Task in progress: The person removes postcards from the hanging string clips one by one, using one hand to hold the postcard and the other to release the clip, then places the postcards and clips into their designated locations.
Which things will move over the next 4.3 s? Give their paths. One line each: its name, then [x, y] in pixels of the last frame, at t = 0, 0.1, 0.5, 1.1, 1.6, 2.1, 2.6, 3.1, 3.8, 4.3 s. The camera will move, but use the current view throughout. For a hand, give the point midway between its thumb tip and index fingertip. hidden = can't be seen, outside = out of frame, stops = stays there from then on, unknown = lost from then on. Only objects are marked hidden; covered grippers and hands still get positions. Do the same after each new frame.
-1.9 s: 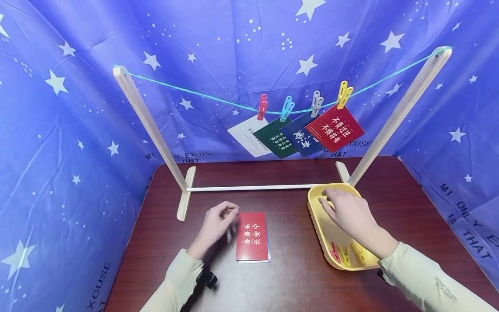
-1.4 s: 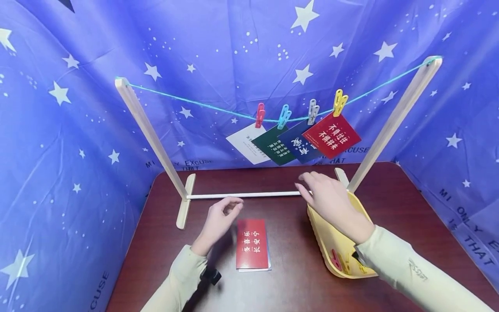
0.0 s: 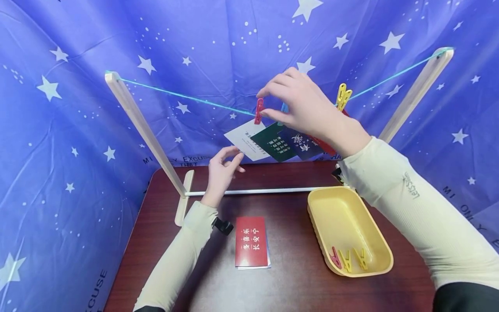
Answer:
white postcard: [246, 140] [246, 140] [246, 140] [250, 147] [250, 147] [249, 146] [248, 146] [245, 146] [240, 148] [237, 151]
red clothespin: [259, 111] [259, 111] [260, 110] [262, 114] [263, 117] [263, 117] [264, 113] [264, 108] [272, 111] [279, 117]
left hand: [247, 152] [248, 151] [248, 153] [251, 158] [250, 159] [249, 160] [247, 161] [245, 160] [237, 164] [233, 167]
right hand: [267, 106] [266, 104] [266, 106] [269, 108] [272, 113] [275, 111] [275, 105] [275, 101] [284, 103] [292, 111]

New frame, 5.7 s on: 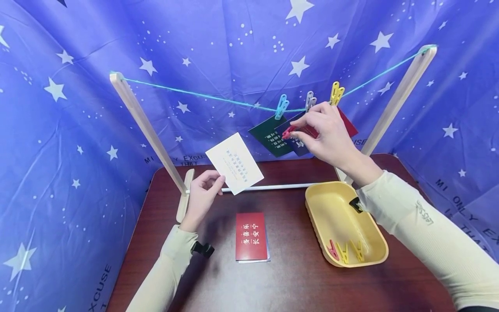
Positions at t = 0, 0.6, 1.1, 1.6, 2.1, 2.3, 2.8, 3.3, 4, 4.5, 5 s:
white postcard: [235, 164] [236, 167] [240, 170] [241, 173] [242, 178] [243, 180] [244, 182] [246, 188] [247, 198] [249, 205] [250, 211]
red clothespin: [288, 133] [292, 140] [292, 145] [294, 151] [299, 163] [301, 165] [305, 169] [307, 175] [310, 184] [316, 192] [320, 199]
left hand: [230, 177] [232, 180] [234, 183] [235, 186] [235, 190] [236, 191] [236, 194] [239, 198] [239, 205] [241, 210] [242, 215]
right hand: [299, 130] [302, 138] [302, 143] [303, 151] [308, 161] [310, 163] [314, 167] [316, 172] [318, 181] [323, 190] [328, 196]

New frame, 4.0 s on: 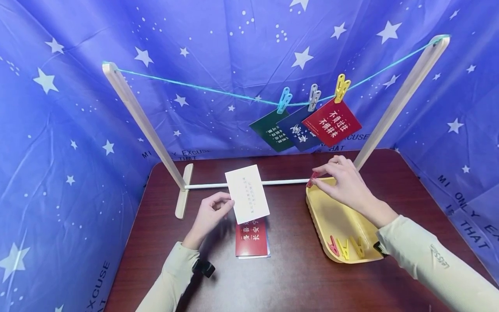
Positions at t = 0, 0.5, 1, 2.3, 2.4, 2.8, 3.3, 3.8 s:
white postcard: [247, 194] [249, 202] [251, 208] [251, 220] [251, 221] [250, 224] [251, 230] [251, 230]
red clothespin: [313, 180] [317, 188] [322, 195] [326, 210] [326, 210] [326, 213] [326, 217] [325, 221]
left hand: [240, 202] [241, 206] [242, 212] [244, 223] [244, 224] [243, 226] [243, 233] [242, 234]
right hand: [321, 178] [325, 187] [330, 192] [332, 206] [332, 207] [332, 209] [331, 213] [329, 216]

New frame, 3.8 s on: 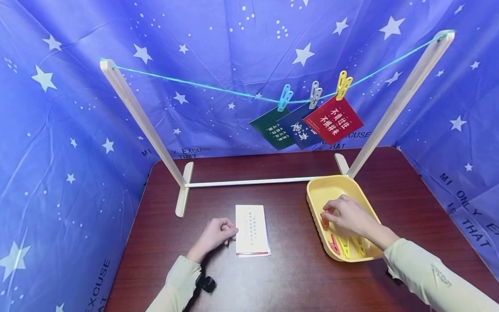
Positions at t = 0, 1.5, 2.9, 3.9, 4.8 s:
red clothespin: [326, 220] [326, 231] stops
left hand: [243, 232] [242, 232] [242, 218] [252, 183] [263, 157]
right hand: [330, 215] [329, 220] [334, 210] [321, 177] [320, 112]

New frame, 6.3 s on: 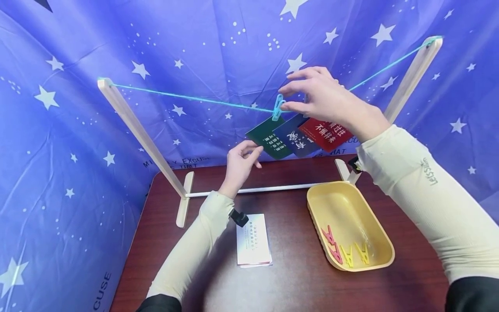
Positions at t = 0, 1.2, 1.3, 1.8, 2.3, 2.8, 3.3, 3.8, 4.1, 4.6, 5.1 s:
green postcard: [270, 139] [271, 141] [270, 142] [269, 143] [267, 140] [264, 139] [261, 141] [258, 142] [257, 143] [255, 151] [253, 153]
light blue clothespin: [278, 107] [280, 112] [279, 113] [278, 116] [278, 109] [280, 106] [279, 105] [279, 110] [280, 115] [281, 127] [285, 138]
left hand: [269, 148] [269, 152] [268, 151] [267, 153] [264, 153] [262, 153] [256, 154] [252, 155] [251, 157] [249, 163] [247, 165]
right hand: [288, 101] [292, 107] [293, 108] [295, 111] [294, 104] [296, 101] [295, 100] [296, 105] [296, 111] [298, 124] [300, 137]

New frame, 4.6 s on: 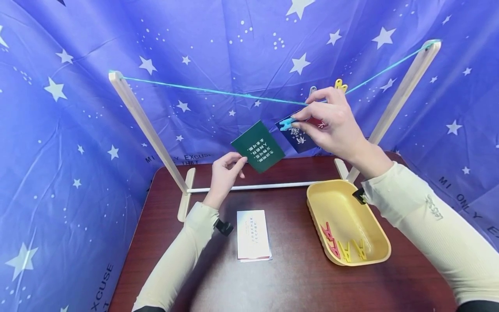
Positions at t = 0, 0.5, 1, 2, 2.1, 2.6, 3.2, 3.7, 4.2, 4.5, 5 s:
green postcard: [258, 147] [256, 150] [256, 154] [256, 164] [255, 165] [256, 171] [256, 179] [257, 185] [257, 191] [256, 195] [255, 201]
light blue clothespin: [286, 124] [289, 134] [293, 139] [298, 148] [299, 149] [303, 154] [309, 159] [312, 164] [312, 168] [313, 172] [314, 177]
left hand: [252, 159] [250, 161] [250, 165] [250, 174] [249, 175] [248, 180] [247, 185] [248, 190] [247, 195] [247, 198] [245, 203]
right hand: [302, 121] [304, 133] [307, 138] [311, 147] [311, 149] [315, 154] [320, 158] [321, 163] [322, 168] [322, 170] [324, 177]

